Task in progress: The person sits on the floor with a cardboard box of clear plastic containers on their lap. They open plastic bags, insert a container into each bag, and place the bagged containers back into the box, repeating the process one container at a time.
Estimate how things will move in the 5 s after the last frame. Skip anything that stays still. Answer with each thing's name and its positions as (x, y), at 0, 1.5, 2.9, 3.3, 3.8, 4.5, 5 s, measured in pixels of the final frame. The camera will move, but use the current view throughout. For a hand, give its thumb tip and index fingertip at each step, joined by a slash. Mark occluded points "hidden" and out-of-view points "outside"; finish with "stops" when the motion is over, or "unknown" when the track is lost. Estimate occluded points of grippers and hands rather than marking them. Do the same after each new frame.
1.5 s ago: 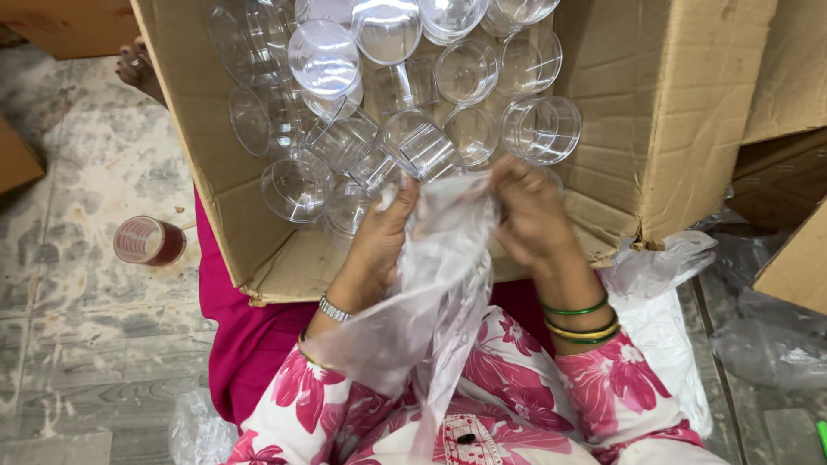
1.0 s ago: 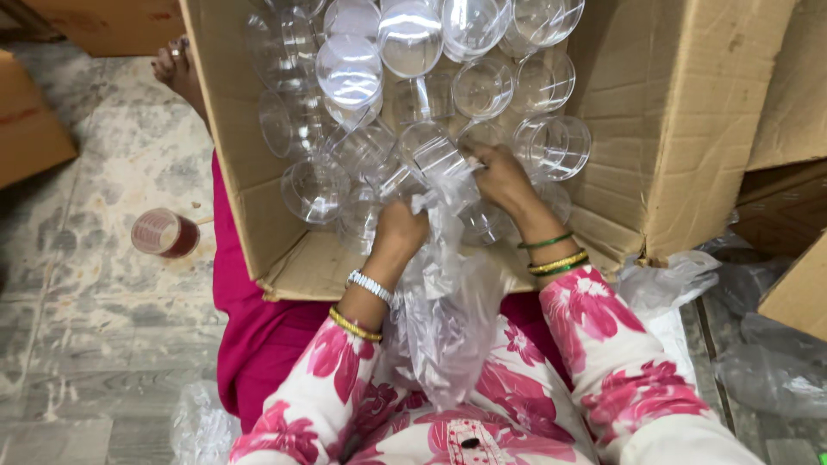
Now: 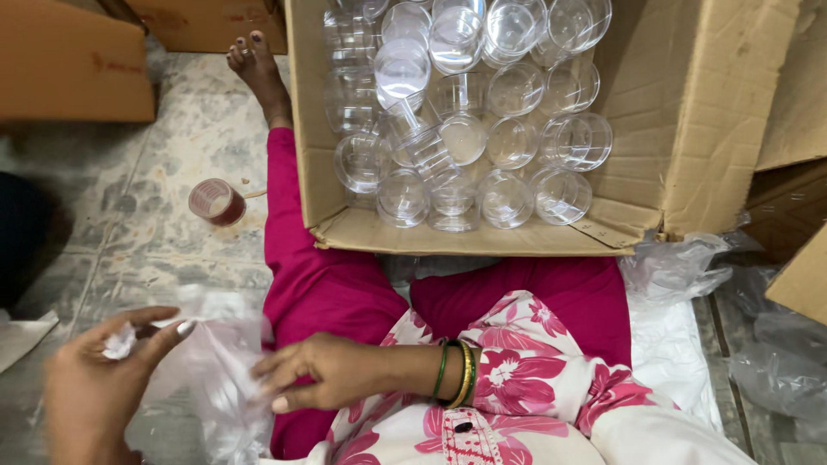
thin clear plastic bag: (226, 362) (258, 289) (258, 289) hidden hidden hidden hidden
thin clear plastic bag: hidden (415, 280) (402, 190) (399, 161) (159, 395) (187, 383) (187, 383)
thin clear plastic bag: hidden hidden hidden hidden hidden (409, 276) (443, 236)
left hand: (181, 323)/(167, 310) (399, 237)/(408, 249) (409, 185)/(407, 183) (376, 184)/(386, 191) (188, 312)/(199, 294) (362, 218)/(383, 159) (389, 205)/(378, 184)
right hand: (275, 399)/(255, 384) (459, 273)/(457, 272) (451, 163)/(442, 149) (442, 168)/(434, 160) (296, 390)/(288, 396) (431, 244)/(427, 224) (513, 220)/(519, 199)

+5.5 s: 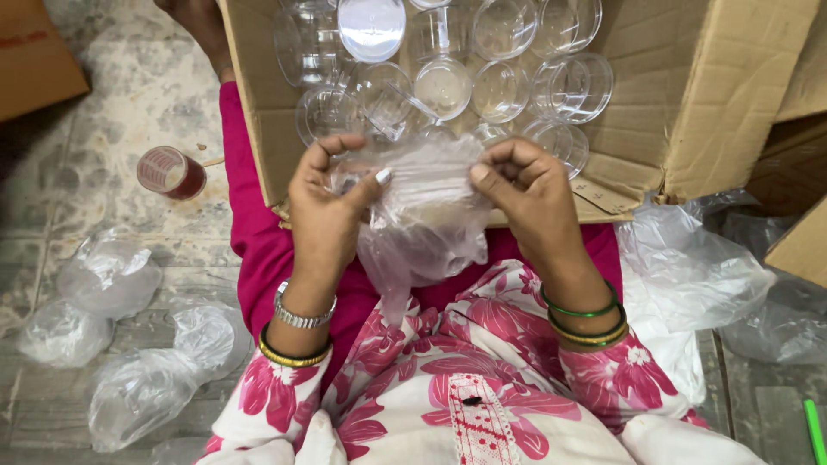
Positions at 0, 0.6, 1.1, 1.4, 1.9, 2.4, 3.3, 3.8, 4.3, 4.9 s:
thin clear plastic bag: (424, 207) (431, 192) (423, 163) (383, 195) (226, 366) (181, 455) stops
thin clear plastic bag: hidden hidden hidden hidden hidden (325, 282) (394, 268) (401, 281) (423, 301) (430, 200)
clear round plastic container: (390, 110) (390, 110) (388, 116) (373, 162) hidden hidden hidden hidden hidden hidden
left hand: (394, 180)/(373, 140) (377, 159)/(395, 166) (381, 156)/(382, 152) (331, 136)/(348, 123) (170, 278)/(165, 264) (252, 224)/(289, 183) (378, 225)/(373, 211) (382, 256)/(385, 247) (393, 270)/(403, 290) (405, 184)/(404, 185)
right hand: (465, 170)/(469, 160) (496, 108)/(491, 113) (426, 115)/(414, 105) (410, 123)/(404, 108) (286, 358)/(272, 369) (335, 281)/(323, 233) (433, 240)/(429, 219) (454, 263)/(446, 249) (485, 232)/(479, 259) (438, 149)/(432, 133)

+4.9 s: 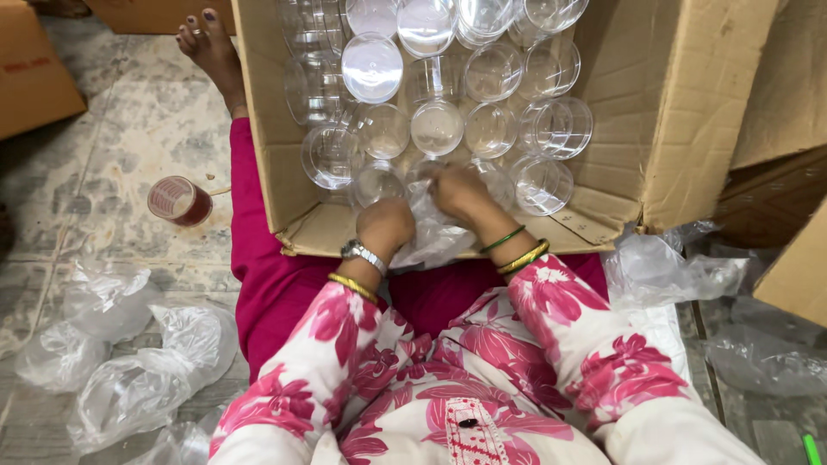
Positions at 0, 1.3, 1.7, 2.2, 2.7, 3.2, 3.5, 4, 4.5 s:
thin clear plastic bag: (426, 230) (403, 246) (208, 406) outside outside hidden hidden hidden hidden
clear plastic jar: hidden hidden hidden hidden hidden (390, 300) (433, 309) (420, 306) (442, 319)
clear plastic jar lid: hidden hidden hidden hidden hidden (407, 307) (459, 316) (486, 313) (475, 327)
left hand: (403, 214)/(401, 215) (378, 174)/(396, 161) (227, 312)/(233, 304) (120, 401)/(103, 379) (353, 318)/(344, 290) (366, 282)/(361, 271) (413, 296)/(430, 266) (414, 304)/(413, 259) (436, 329)/(445, 268)
right hand: (434, 182)/(429, 167) (457, 175)/(445, 166) (338, 330)/(323, 345) (428, 294)/(427, 276) (377, 272)/(391, 239) (418, 302)/(405, 269) (450, 322)/(458, 257) (466, 337)/(486, 257) (461, 370)/(471, 275)

